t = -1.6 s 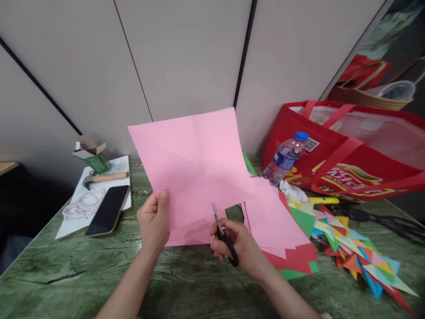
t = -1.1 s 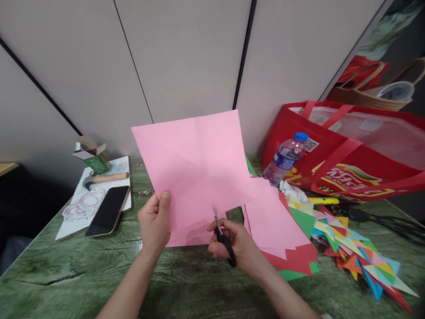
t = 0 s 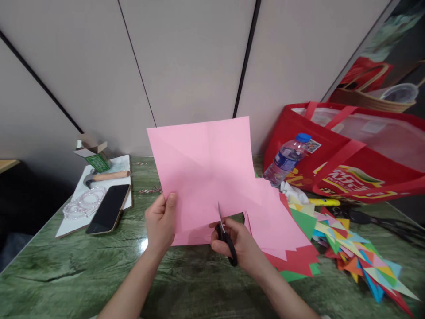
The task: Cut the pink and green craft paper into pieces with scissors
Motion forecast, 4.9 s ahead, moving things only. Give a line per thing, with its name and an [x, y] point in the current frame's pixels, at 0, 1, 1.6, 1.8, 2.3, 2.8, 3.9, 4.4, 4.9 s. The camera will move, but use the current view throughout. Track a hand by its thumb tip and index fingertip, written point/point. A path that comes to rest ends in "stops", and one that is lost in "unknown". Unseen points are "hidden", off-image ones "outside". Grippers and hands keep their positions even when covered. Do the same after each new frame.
pink paper sheet: [205, 172] [204, 174] [204, 172] [204, 172] [212, 174] [212, 173] [211, 173] [216, 177] [216, 177]
left hand: [174, 195]/[178, 204] [175, 194]/[179, 202] [174, 195]/[178, 205] [174, 195]/[179, 200] [177, 197]/[182, 197] [177, 197]/[183, 197] [178, 198]/[183, 197] [182, 199]/[186, 197] [182, 199]/[186, 196]
right hand: [210, 243]/[210, 230] [209, 244]/[212, 232] [209, 242]/[213, 233] [209, 241]/[214, 234] [208, 241]/[215, 235] [209, 241]/[216, 236] [209, 238]/[216, 237] [210, 235]/[217, 236] [211, 236]/[219, 240]

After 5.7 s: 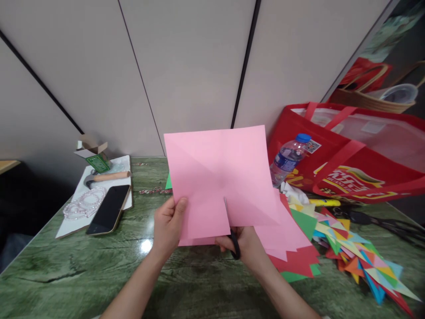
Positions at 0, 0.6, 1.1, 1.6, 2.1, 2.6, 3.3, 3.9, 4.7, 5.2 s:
pink paper sheet: [220, 181] [220, 181] [221, 182] [215, 184] [191, 178] [206, 187] [214, 192] [212, 192] stops
left hand: [185, 201]/[189, 200] [186, 200]/[189, 199] [186, 201]/[190, 202] [190, 203]/[188, 193] [171, 190]/[172, 190] [187, 198]/[186, 204] [194, 204]/[193, 212] stops
right hand: [212, 238]/[220, 239] [213, 236]/[220, 243] [214, 236]/[217, 237] [213, 237]/[222, 237] [222, 257]/[218, 240] [215, 249]/[210, 211] [216, 238]/[215, 220] [217, 238]/[220, 225] stops

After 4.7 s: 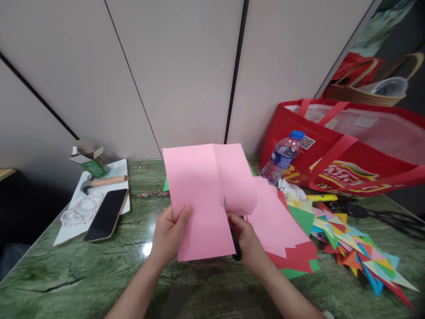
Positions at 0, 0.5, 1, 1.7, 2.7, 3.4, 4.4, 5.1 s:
pink paper sheet: [207, 195] [207, 195] [205, 197] [206, 197] [212, 200] [212, 200] [209, 201] [208, 212]
left hand: [189, 207]/[189, 217] [190, 207]/[189, 217] [190, 207]/[191, 211] [191, 206]/[192, 207] [198, 209]/[198, 211] [197, 209]/[197, 211] [197, 209]/[198, 212] [194, 208]/[191, 215]
right hand: [212, 239]/[217, 225] [212, 239]/[216, 226] [213, 236]/[216, 226] [213, 238]/[216, 225] [216, 230]/[217, 216] [217, 232]/[217, 218] [216, 232]/[217, 219] [213, 236]/[213, 222]

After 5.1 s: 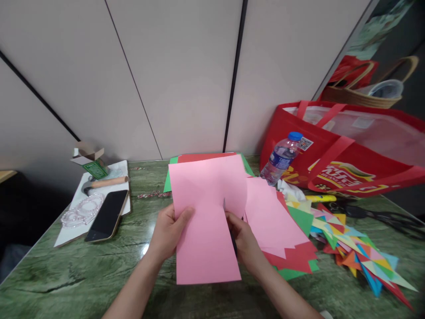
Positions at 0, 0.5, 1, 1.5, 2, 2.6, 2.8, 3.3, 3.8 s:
pink paper sheet: [208, 213] [210, 212] [210, 211] [210, 211] [207, 213] [206, 222] [206, 222] [207, 217] [200, 213]
small black-handled scissors: [231, 232] [232, 233] [232, 233] [233, 235] [232, 233] [229, 234] [228, 234] [230, 234] [212, 240]
left hand: [194, 208]/[191, 216] [194, 209]/[190, 220] [194, 209]/[190, 219] [194, 209]/[189, 220] [194, 209]/[190, 217] [192, 208]/[190, 212] [192, 208]/[191, 211] [192, 206]/[182, 188] [180, 212]/[175, 207]
right hand: [213, 236]/[213, 222] [214, 235]/[215, 220] [214, 235]/[216, 224] [214, 235]/[215, 223] [213, 235]/[218, 228] [211, 238]/[214, 224] [211, 236]/[215, 224] [215, 234]/[215, 224] [214, 247]/[203, 232]

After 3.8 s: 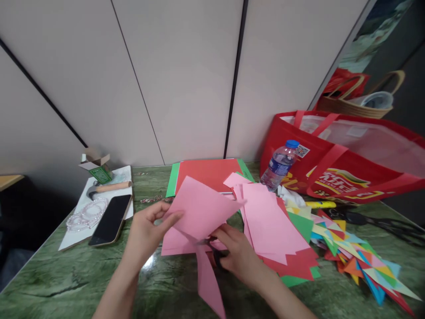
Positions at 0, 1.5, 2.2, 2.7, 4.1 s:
pink paper sheet: [203, 217] [188, 201] [191, 205] stops
left hand: [184, 215]/[179, 210] [196, 211]/[200, 210] [205, 221]/[211, 227] stops
right hand: [216, 251]/[205, 236] [204, 263]/[205, 248] [208, 255]/[208, 242] [206, 261]/[208, 241] [203, 256]/[210, 246]

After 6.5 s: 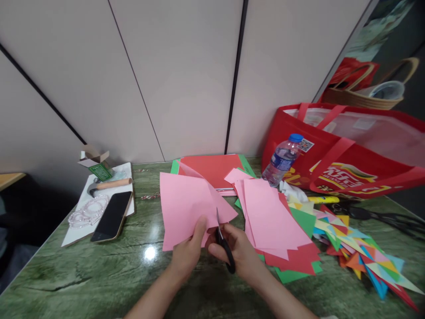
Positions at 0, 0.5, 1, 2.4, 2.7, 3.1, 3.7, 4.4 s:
right hand: [205, 252]/[212, 240] [206, 251]/[212, 240] [205, 248]/[211, 238] [207, 241]/[211, 238] [207, 241]/[211, 239] [207, 242]/[212, 240] [209, 239]/[217, 244] [207, 252]/[212, 249]

